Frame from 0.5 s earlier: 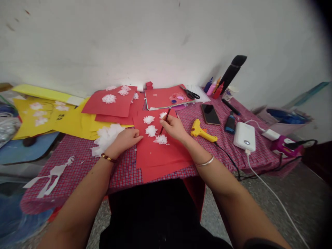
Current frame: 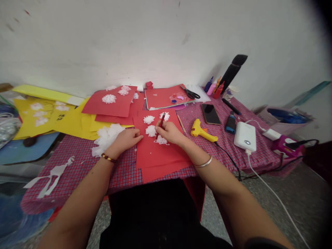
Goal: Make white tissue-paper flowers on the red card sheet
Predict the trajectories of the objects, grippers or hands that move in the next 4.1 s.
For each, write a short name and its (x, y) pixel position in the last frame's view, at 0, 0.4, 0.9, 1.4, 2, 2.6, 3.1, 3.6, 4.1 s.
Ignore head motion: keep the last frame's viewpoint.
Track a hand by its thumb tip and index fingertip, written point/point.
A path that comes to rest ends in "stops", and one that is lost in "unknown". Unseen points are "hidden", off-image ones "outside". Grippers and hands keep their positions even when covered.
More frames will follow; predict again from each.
right hand: (156, 127)/(159, 131) (157, 128)/(158, 132) (157, 128)/(159, 132) (157, 129)/(161, 134) (158, 131)/(161, 136) (159, 132)/(162, 137) (158, 134)/(160, 138) (158, 129)/(160, 134) (157, 130)/(159, 135)

